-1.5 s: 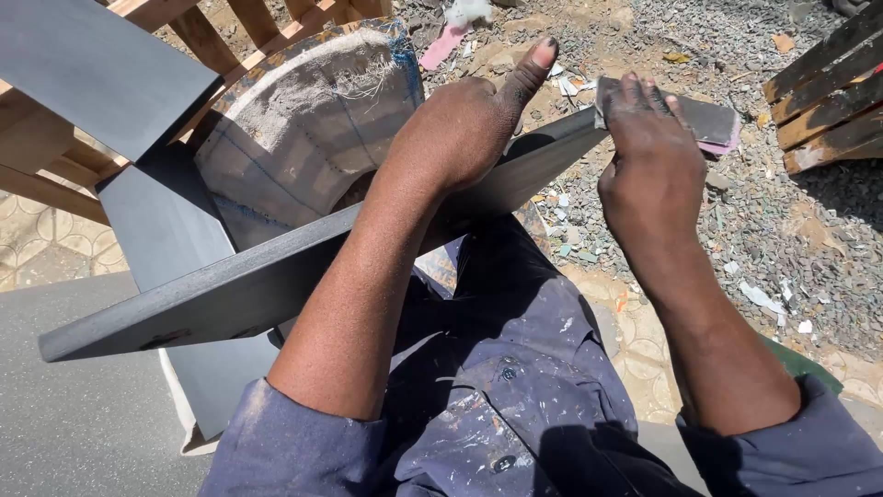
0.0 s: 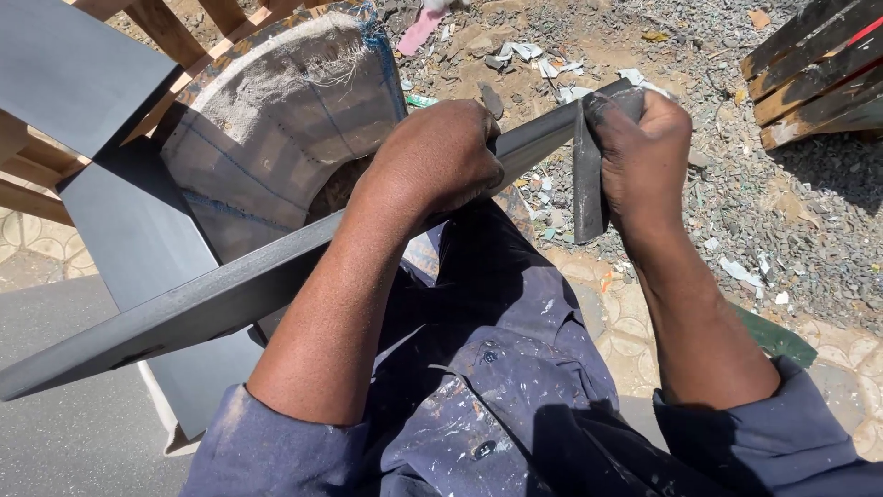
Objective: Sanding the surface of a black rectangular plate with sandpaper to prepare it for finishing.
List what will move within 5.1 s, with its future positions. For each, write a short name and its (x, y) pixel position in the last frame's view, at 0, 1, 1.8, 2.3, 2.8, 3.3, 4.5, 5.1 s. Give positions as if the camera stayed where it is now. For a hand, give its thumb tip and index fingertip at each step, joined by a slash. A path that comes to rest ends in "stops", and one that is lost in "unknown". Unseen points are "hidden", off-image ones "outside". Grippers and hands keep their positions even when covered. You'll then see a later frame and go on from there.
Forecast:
black rectangular plate: (317, 260) (342, 246) (329, 249) (318, 249) (317, 244) (318, 241) (350, 237) (337, 252)
folded sandpaper sheet: (596, 159) (604, 141) (669, 70) (554, 137) (645, 95) (548, 125) (518, 203) (577, 182)
left hand: (490, 174)/(481, 162) (485, 176)/(485, 175) (534, 157)/(477, 183) (506, 67)/(483, 156) (486, 21)/(462, 134) (512, 30)/(477, 122) (433, 195)/(393, 179) (401, 226)/(381, 226)
right hand: (599, 112)/(602, 120) (622, 90)/(627, 99) (682, 80)/(669, 67) (510, 201)/(482, 159) (608, 138)/(582, 84) (509, 193)/(485, 167) (540, 207)/(532, 208) (570, 131)/(580, 133)

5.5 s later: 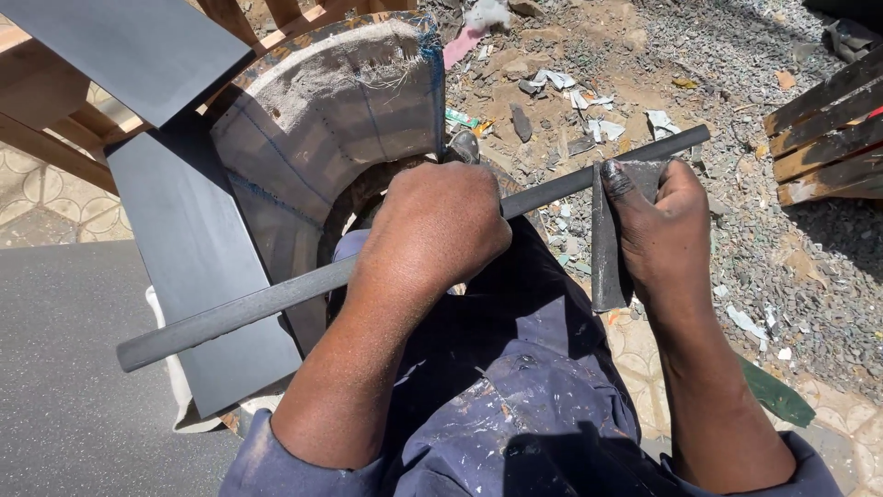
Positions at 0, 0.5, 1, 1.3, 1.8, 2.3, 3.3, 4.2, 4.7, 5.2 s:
black rectangular plate: (414, 248) (437, 251) (440, 249) (426, 260) (415, 250) (426, 215) (441, 219) (410, 189) (389, 221) (403, 214)
folded sandpaper sheet: (614, 224) (615, 229) (623, 217) (596, 236) (668, 196) (569, 198) (561, 166) (589, 180) (657, 199) (689, 146)
left hand: (475, 223)/(456, 230) (496, 228)/(480, 232) (495, 227)/(486, 234) (494, 231)/(483, 234) (481, 223)/(466, 225) (384, 234)/(365, 215) (442, 188)/(427, 189) (307, 169)/(305, 165) (659, 149)/(647, 133) (624, 155)/(625, 140)
right hand: (606, 170)/(624, 185) (616, 178)/(634, 190) (631, 170)/(642, 180) (603, 182)/(614, 194) (685, 145)/(704, 170) (549, 201)/(567, 198) (525, 211)/(488, 158) (608, 186)/(603, 157) (683, 186)/(673, 180) (691, 174)/(691, 142)

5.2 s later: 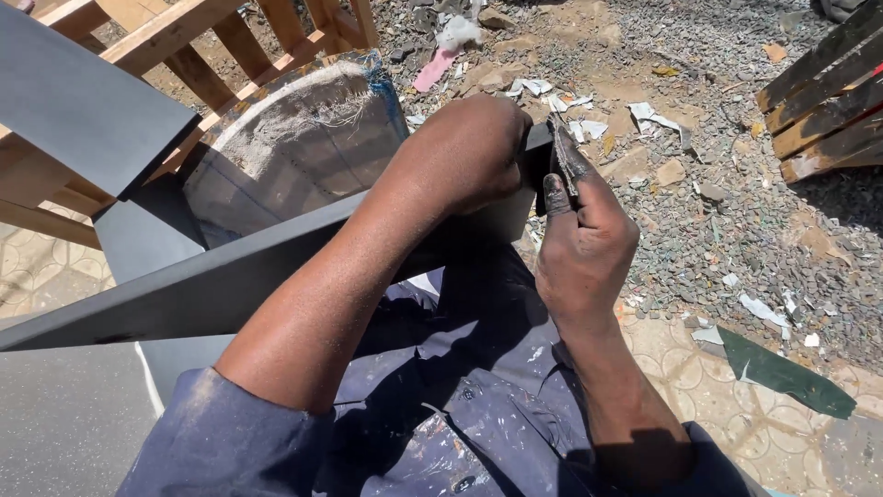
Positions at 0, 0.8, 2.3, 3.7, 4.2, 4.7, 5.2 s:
black rectangular plate: (290, 269) (301, 267) (303, 239) (326, 234) (301, 246) (269, 248) (250, 251)
folded sandpaper sheet: (559, 159) (569, 176) (542, 181) (547, 231) (590, 165) (522, 102) (510, 110)
left hand: (505, 175)/(508, 159) (517, 180)/(509, 173) (505, 184)/(481, 174) (526, 136)/(523, 153) (496, 94)/(475, 149) (456, 52)/(491, 120) (422, 34)/(467, 151)
right hand: (568, 186)/(559, 155) (580, 200)/(562, 154) (567, 205)/(540, 147) (550, 247)/(544, 210) (572, 128)/(579, 133) (513, 138)/(523, 123) (501, 147)/(517, 131)

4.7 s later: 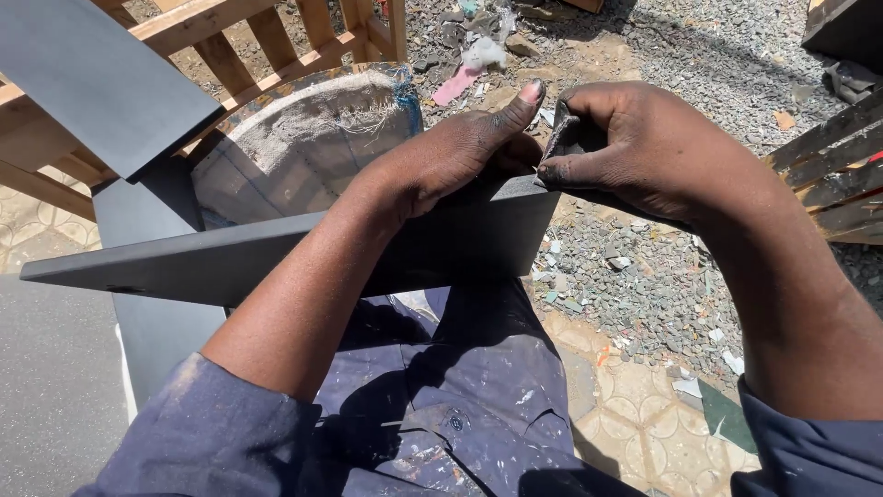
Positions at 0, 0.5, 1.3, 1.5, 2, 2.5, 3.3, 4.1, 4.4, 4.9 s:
black rectangular plate: (304, 255) (287, 258) (268, 266) (283, 258) (313, 255) (321, 256) (313, 253) (350, 246) (341, 247) (356, 237)
folded sandpaper sheet: (573, 145) (559, 151) (554, 167) (654, 200) (566, 269) (556, 248) (541, 244) (541, 275) (493, 239) (497, 278)
left hand: (526, 94)/(537, 156) (497, 74)/(513, 186) (486, 80)/(483, 168) (519, 175)/(542, 171) (553, 173)/(556, 169) (517, 207)/(512, 202) (514, 199)/(522, 167) (529, 176)/(515, 150) (523, 112)/(505, 154) (539, 131)/(544, 108)
right hand: (558, 178)/(570, 165) (545, 185)/(564, 173) (528, 183)/(537, 176) (639, 152)/(645, 155) (574, 263)/(566, 272) (560, 271)/(538, 254) (543, 263)/(532, 216) (553, 280)/(544, 270) (516, 245)/(483, 211) (520, 284)/(509, 264)

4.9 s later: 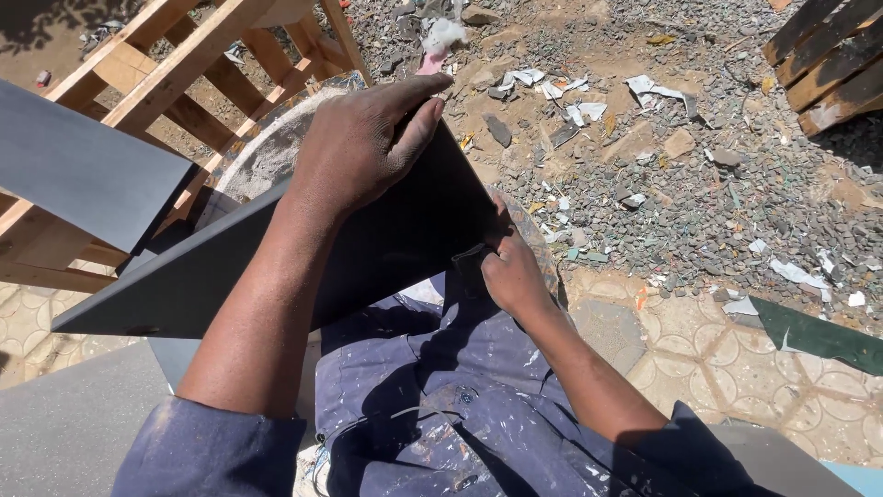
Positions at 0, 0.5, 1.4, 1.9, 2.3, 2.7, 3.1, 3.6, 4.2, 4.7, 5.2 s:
black rectangular plate: (297, 255) (309, 249) (309, 251) (298, 249) (310, 284) (309, 260) (306, 237) (302, 234) (302, 226) (283, 228) (289, 227)
folded sandpaper sheet: (472, 260) (531, 230) (513, 250) (508, 241) (525, 220) (532, 229) (516, 211) (532, 250) (537, 239) (507, 217) (512, 228)
left hand: (437, 107)/(441, 83) (471, 179)/(456, 138) (442, 160)/(441, 142) (450, 138)/(450, 149) (509, 150)/(516, 141) (487, 116)/(465, 119) (491, 120)/(481, 147) (474, 149)/(464, 158) (481, 160)/(468, 171) (482, 165)/(471, 178) (481, 171)/(469, 179)
right hand: (493, 259)/(481, 243) (544, 232)/(542, 217) (508, 242)/(502, 241) (501, 239)/(498, 243) (522, 214)/(516, 211) (522, 222)/(522, 220) (518, 216)/(504, 212) (533, 243)/(518, 242) (549, 233)/(542, 210) (532, 224)/(509, 193) (531, 226)/(510, 204)

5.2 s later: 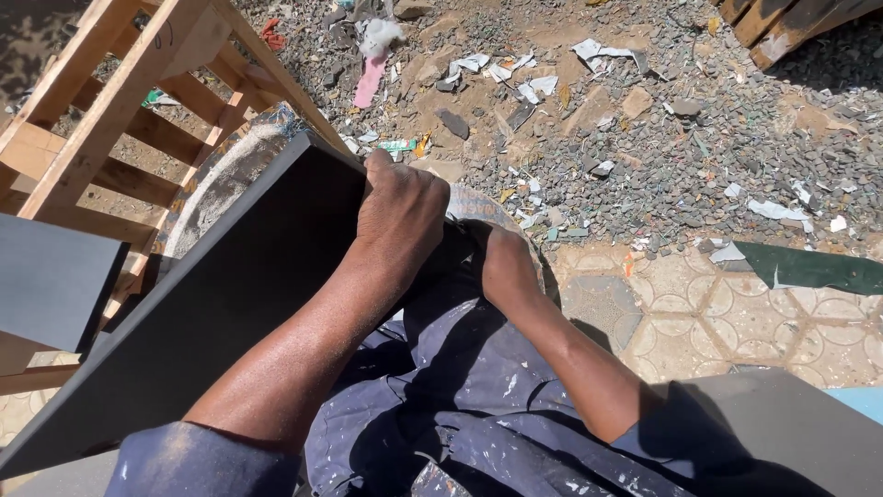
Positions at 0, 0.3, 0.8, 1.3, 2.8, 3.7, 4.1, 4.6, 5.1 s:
black rectangular plate: (228, 304) (230, 318) (238, 310) (240, 300) (254, 283) (257, 293) (263, 291) (263, 295) (261, 287)
folded sandpaper sheet: (469, 242) (471, 252) (495, 243) (477, 243) (480, 241) (493, 255) (490, 254) (492, 256) (477, 243)
right hand: (487, 236)/(462, 217) (470, 245)/(467, 242) (507, 234)/(504, 222) (482, 232)/(470, 244) (496, 238)/(484, 258) (504, 240)/(495, 226) (485, 247)/(489, 242) (488, 246)/(490, 241) (488, 225)/(472, 240)

